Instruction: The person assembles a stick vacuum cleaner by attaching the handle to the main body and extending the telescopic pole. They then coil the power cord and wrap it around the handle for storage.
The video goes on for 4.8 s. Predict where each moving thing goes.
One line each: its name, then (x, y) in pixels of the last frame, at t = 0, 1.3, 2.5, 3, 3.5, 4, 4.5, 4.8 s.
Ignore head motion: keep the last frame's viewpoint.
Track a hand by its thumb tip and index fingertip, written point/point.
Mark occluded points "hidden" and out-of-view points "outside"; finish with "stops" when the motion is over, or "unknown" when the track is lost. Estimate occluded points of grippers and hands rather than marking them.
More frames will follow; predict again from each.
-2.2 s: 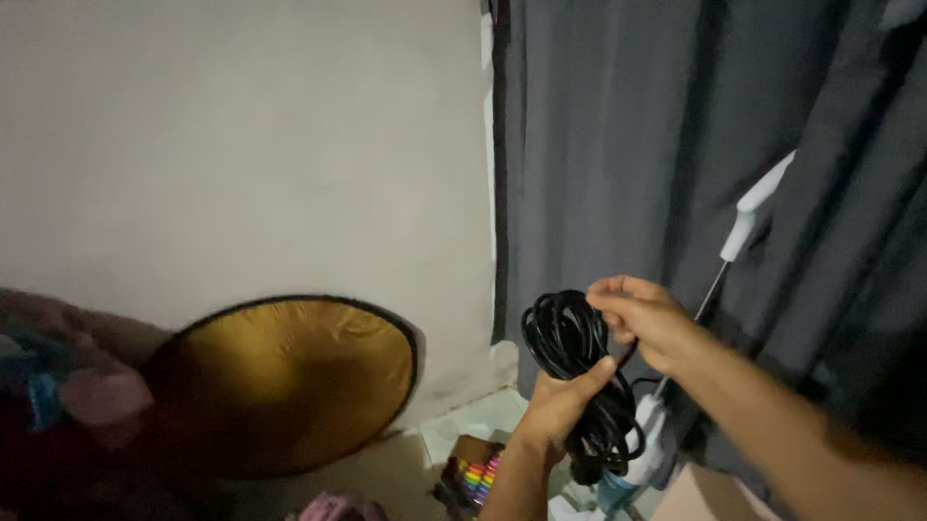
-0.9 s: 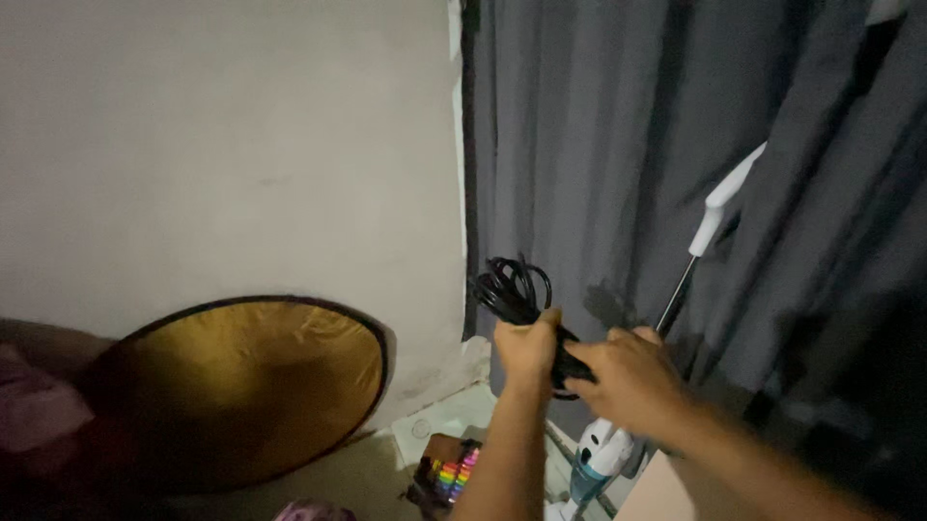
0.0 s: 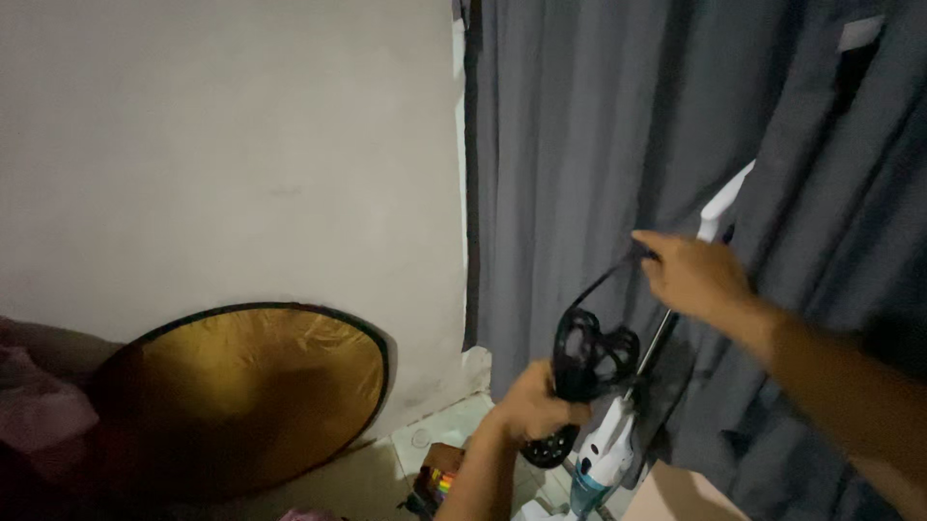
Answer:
coiled black power cord: (577, 373) (553, 368) (565, 385) (561, 385) (571, 374) (574, 377) (555, 369) (564, 366)
left hand: (585, 417)/(586, 401) (571, 376)/(556, 366) (561, 334)/(559, 331) (548, 327)/(564, 345) (555, 310)/(585, 333) (572, 323)/(561, 331) (581, 336)/(555, 316) (605, 357)/(541, 296)
right hand: (648, 272)/(646, 249) (603, 323)/(594, 334) (578, 361)/(594, 349) (568, 353)/(584, 327) (585, 338)/(573, 309) (580, 315)/(590, 290) (588, 339)/(579, 329) (598, 336)/(607, 322)

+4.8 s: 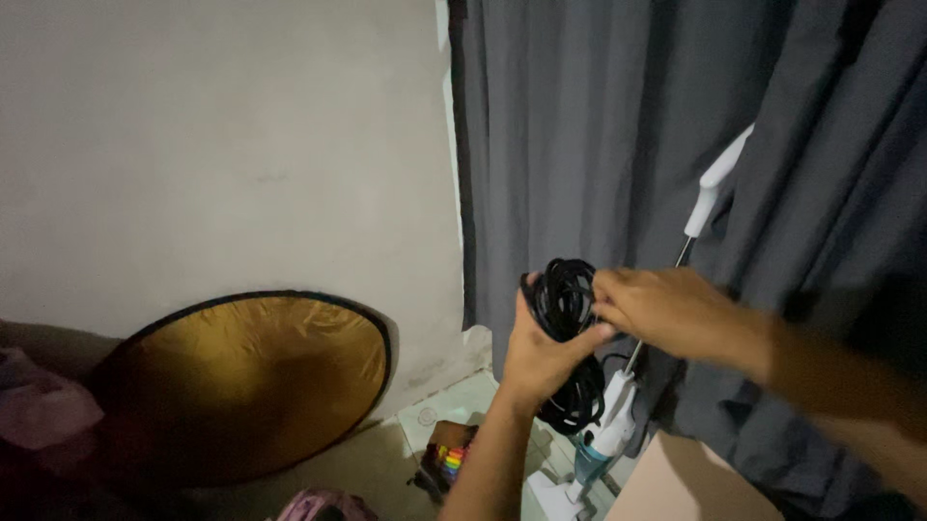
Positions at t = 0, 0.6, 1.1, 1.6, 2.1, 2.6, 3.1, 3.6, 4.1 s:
coiled black power cord: (566, 342) (576, 323) (582, 323) (569, 309) (559, 270) (575, 215) (678, 183) (747, 195) (775, 252)
white and teal stick vacuum: (639, 347) (639, 347) (639, 347) (639, 347) (646, 288) (640, 239) (677, 255) (722, 293) (711, 303)
left hand: (608, 331)/(540, 273) (584, 362)/(546, 312) (626, 357)/(569, 300) (597, 312)/(552, 280) (588, 270)/(542, 250) (605, 207)/(564, 186) (702, 201)/(671, 162) (773, 191)/(723, 161) (825, 216)/(778, 227)
right hand: (599, 310)/(606, 295) (623, 281)/(635, 294) (637, 265)/(642, 288) (642, 243)/(634, 258) (688, 200)/(700, 213) (707, 181)/(747, 184) (763, 248)/(769, 239) (830, 275)/(808, 277) (862, 268)/(853, 282)

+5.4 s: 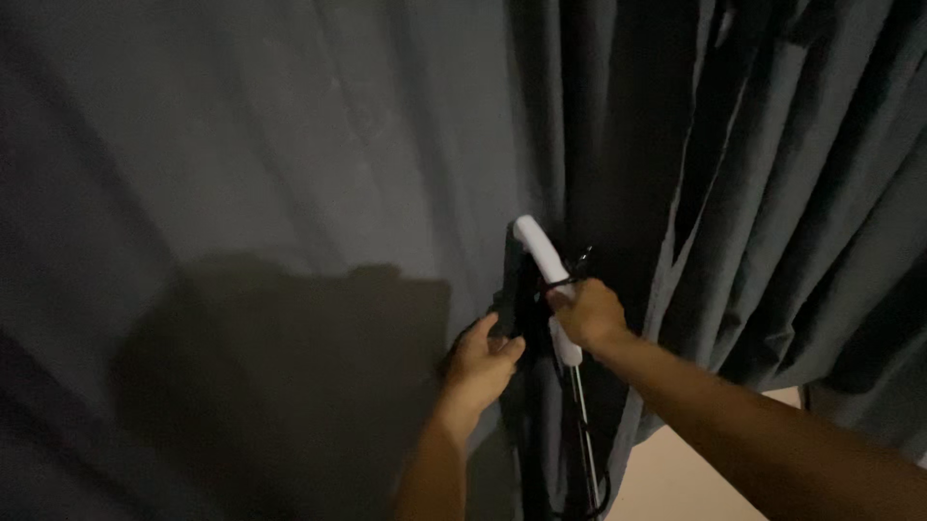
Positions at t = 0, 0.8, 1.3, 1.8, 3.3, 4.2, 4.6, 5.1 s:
coiled black power cord: (519, 311) (503, 288) (475, 285) (508, 256) (493, 271) hidden hidden hidden
white and teal stick vacuum: (582, 420) (554, 428) (535, 425) (549, 400) (517, 406) stops
left hand: (520, 343)/(492, 318) (553, 336)/(496, 293) (528, 318)/(492, 277) (545, 305)/(518, 270) (510, 329)/(474, 296) outside unknown
right hand: (549, 293)/(565, 302) (530, 290)/(538, 287) (509, 281)/(514, 275) (536, 268)/(552, 265) (546, 301)/(563, 267) outside/(847, 420) unknown

